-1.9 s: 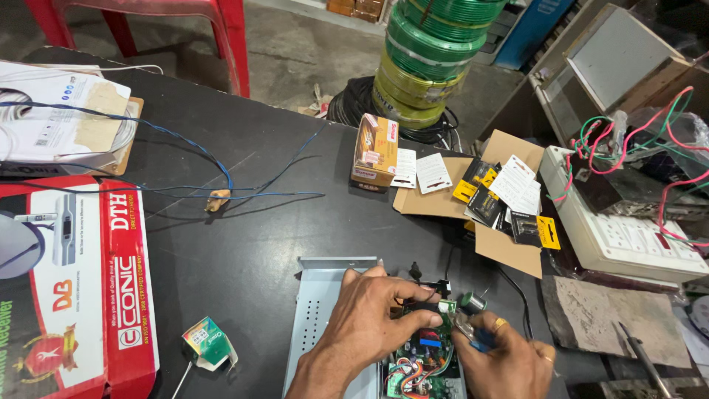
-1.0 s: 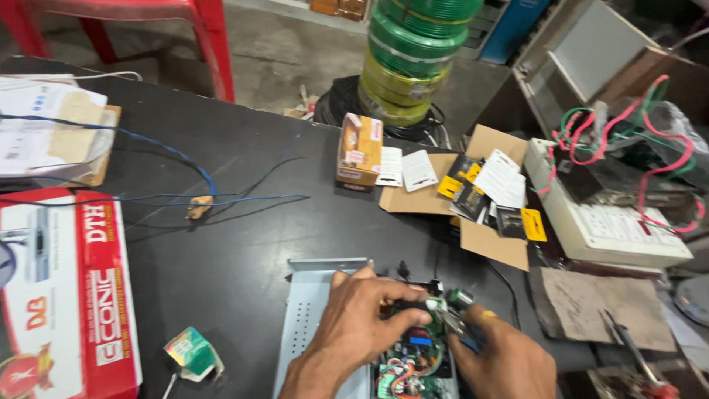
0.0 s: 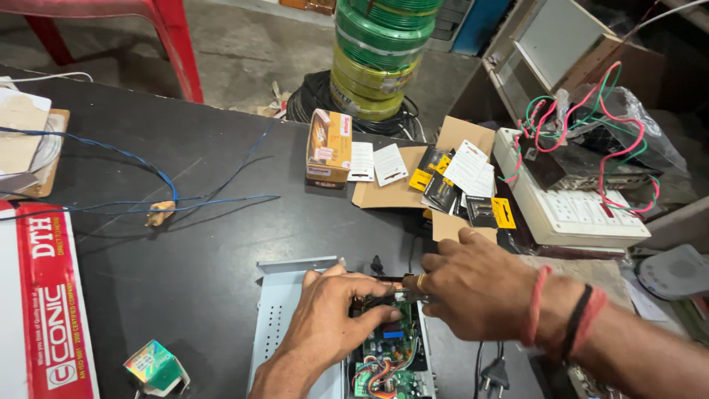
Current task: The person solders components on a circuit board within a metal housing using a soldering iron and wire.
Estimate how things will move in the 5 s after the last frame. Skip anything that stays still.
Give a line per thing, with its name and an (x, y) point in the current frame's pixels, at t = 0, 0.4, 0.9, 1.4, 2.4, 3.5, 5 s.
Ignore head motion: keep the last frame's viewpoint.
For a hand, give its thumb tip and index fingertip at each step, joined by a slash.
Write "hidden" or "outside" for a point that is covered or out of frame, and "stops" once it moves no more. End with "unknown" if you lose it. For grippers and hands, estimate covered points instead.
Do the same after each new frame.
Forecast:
blue-handled wire cutters: (414, 294) (414, 291) hidden hidden (483, 342) (408, 287) (409, 282)
right hand: (432, 317)/(430, 297) (427, 305)/(410, 295) (423, 303)/(439, 291) (422, 297)/(431, 290) (462, 340)/(471, 328) (420, 312)/(409, 290) (430, 262)/(436, 262)

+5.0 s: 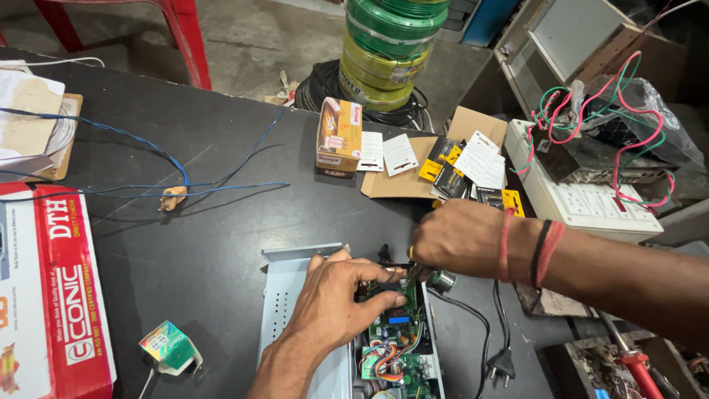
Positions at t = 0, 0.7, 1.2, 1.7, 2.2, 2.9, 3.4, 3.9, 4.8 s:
blue-handled wire cutters: (415, 273) (426, 283) (488, 330) (482, 332) (493, 343) (429, 282) (429, 280) (432, 280) (420, 282)
right hand: (438, 252)/(444, 253) (443, 278)/(444, 270) (476, 338)/(489, 324) (483, 341)/(494, 325) (488, 354)/(491, 327) (449, 282)/(441, 279) (448, 278)/(442, 271) (453, 270)/(435, 268) (438, 277)/(438, 271)

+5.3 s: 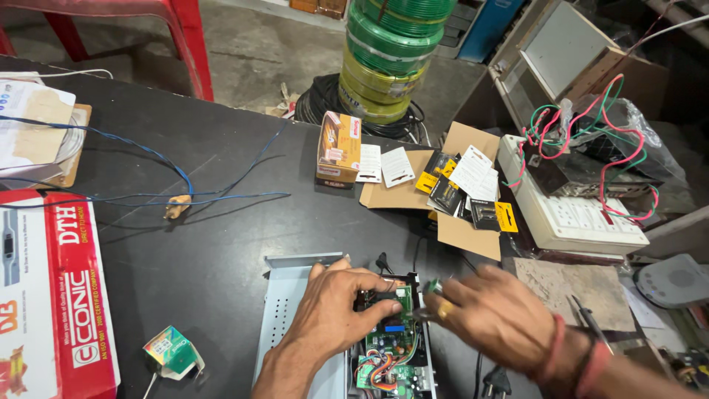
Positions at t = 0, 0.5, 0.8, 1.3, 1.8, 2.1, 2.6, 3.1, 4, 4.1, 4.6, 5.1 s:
blue-handled wire cutters: (424, 315) (465, 351) (470, 343) (466, 335) (461, 326) (435, 312) (434, 310) (433, 308) (431, 303) (430, 302) (429, 299) (428, 306)
left hand: (395, 313)/(393, 287) (391, 314)/(383, 286) (395, 314)/(388, 289) (394, 314)/(386, 284) (393, 315)/(387, 284) (393, 315)/(385, 284) (397, 314)/(389, 288) (396, 316)/(389, 294) (398, 316)/(388, 289) (397, 314)/(388, 288) (398, 313)/(388, 290) (397, 314)/(385, 299)
right hand: (445, 318)/(446, 307) (489, 360)/(468, 327) (493, 343)/(478, 330) (495, 383)/(458, 344) (460, 339)/(451, 310) (441, 320)/(424, 301) (440, 317)/(424, 299) (445, 317)/(425, 297) (430, 298)/(430, 294) (427, 302)/(425, 296) (418, 306)/(425, 292) (424, 300)/(430, 294)

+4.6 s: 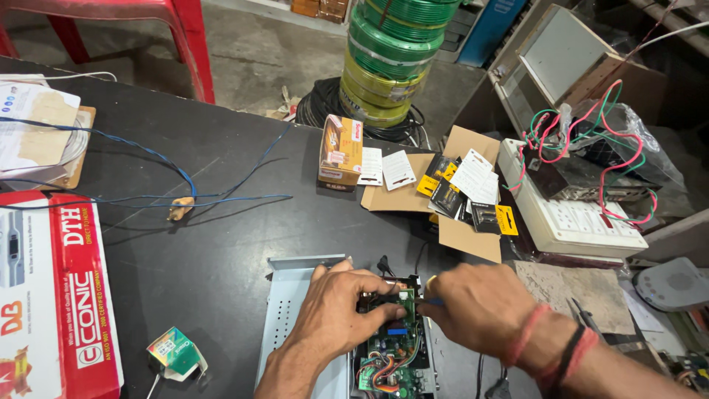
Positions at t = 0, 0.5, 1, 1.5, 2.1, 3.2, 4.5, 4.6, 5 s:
blue-handled wire cutters: (430, 301) (430, 310) (431, 319) (449, 300) (426, 285) (430, 328) (476, 363) (497, 369) (497, 369)
left hand: (399, 315)/(389, 293) (398, 317)/(386, 302) (400, 316)/(390, 297) (397, 315)/(389, 288) (398, 317)/(389, 290) (398, 318)/(388, 297) (384, 307)/(383, 294) (388, 309)/(384, 292) (381, 319)/(388, 280)
right hand: (419, 309)/(426, 295) (425, 303)/(431, 297) (437, 322)/(433, 309) (451, 301)/(426, 279) (437, 280)/(412, 268) (451, 327)/(439, 319) (441, 365)/(454, 334) (441, 345)/(449, 327) (408, 299)/(405, 278)

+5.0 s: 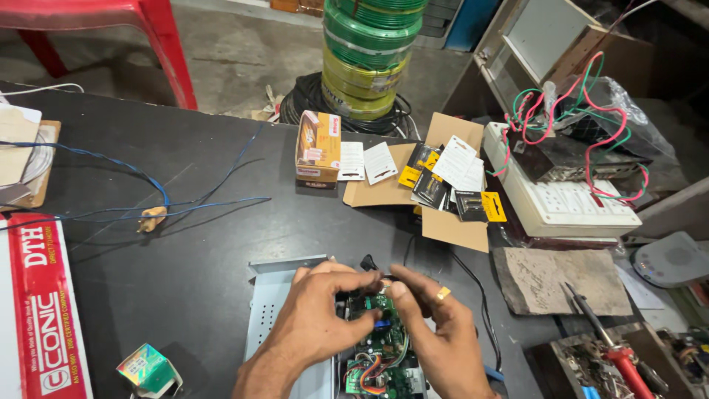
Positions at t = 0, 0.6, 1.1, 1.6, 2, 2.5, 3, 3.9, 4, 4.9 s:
green solder wire spool: (426, 285) (426, 285) (426, 285) (426, 285) (426, 285) (426, 285) (427, 284) (377, 251) (375, 252) (378, 258)
left hand: (371, 317)/(377, 277) (375, 304)/(378, 281) (372, 289)/(370, 285) (374, 298)/(376, 294) (375, 291)/(374, 288) (372, 288)/(371, 282) (369, 287)/(369, 280) (366, 287)/(363, 282) (368, 281)/(363, 275) (374, 299)/(372, 289)
right hand: (398, 295)/(395, 273) (401, 296)/(393, 289) (413, 291)/(402, 290) (392, 304)/(386, 298) (407, 300)/(401, 291) (493, 310)/(489, 306) (421, 291)/(441, 281) (373, 254)/(385, 244) (371, 258)/(383, 247) (406, 332)/(409, 310)

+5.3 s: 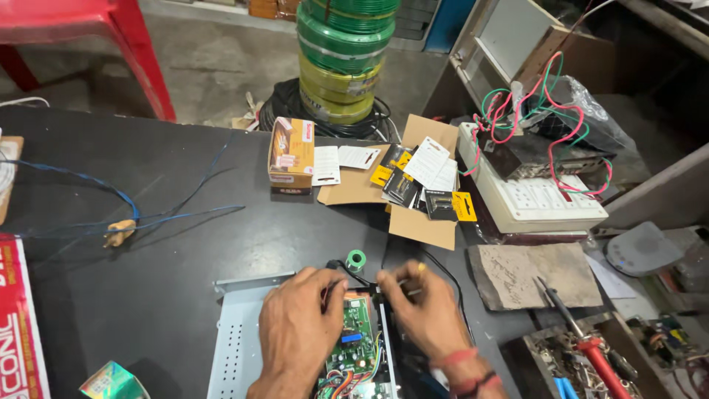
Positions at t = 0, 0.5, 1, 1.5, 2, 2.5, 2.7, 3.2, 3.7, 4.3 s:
red-handled soldering iron: (588, 344) (588, 344) (588, 344) (590, 353) (570, 349) (605, 345) (607, 338) (593, 325) (595, 327) (574, 325)
left hand: (344, 285)/(341, 278) (345, 282)/(342, 276) (347, 282)/(342, 275) (339, 282)/(334, 275) (330, 286)/(325, 280) (329, 286)/(325, 279) (327, 287)/(324, 280) (326, 287)/(324, 281) (327, 287)/(324, 279) (332, 286)/(326, 282)
right hand: (383, 279)/(391, 286) (368, 271)/(366, 253) (362, 270)/(363, 261) (552, 328)/(540, 334) (614, 379)/(584, 366) (639, 371)/(619, 355) (646, 364)/(616, 348) (606, 330)/(595, 330) (608, 336)/(597, 326) (570, 327)/(573, 320)

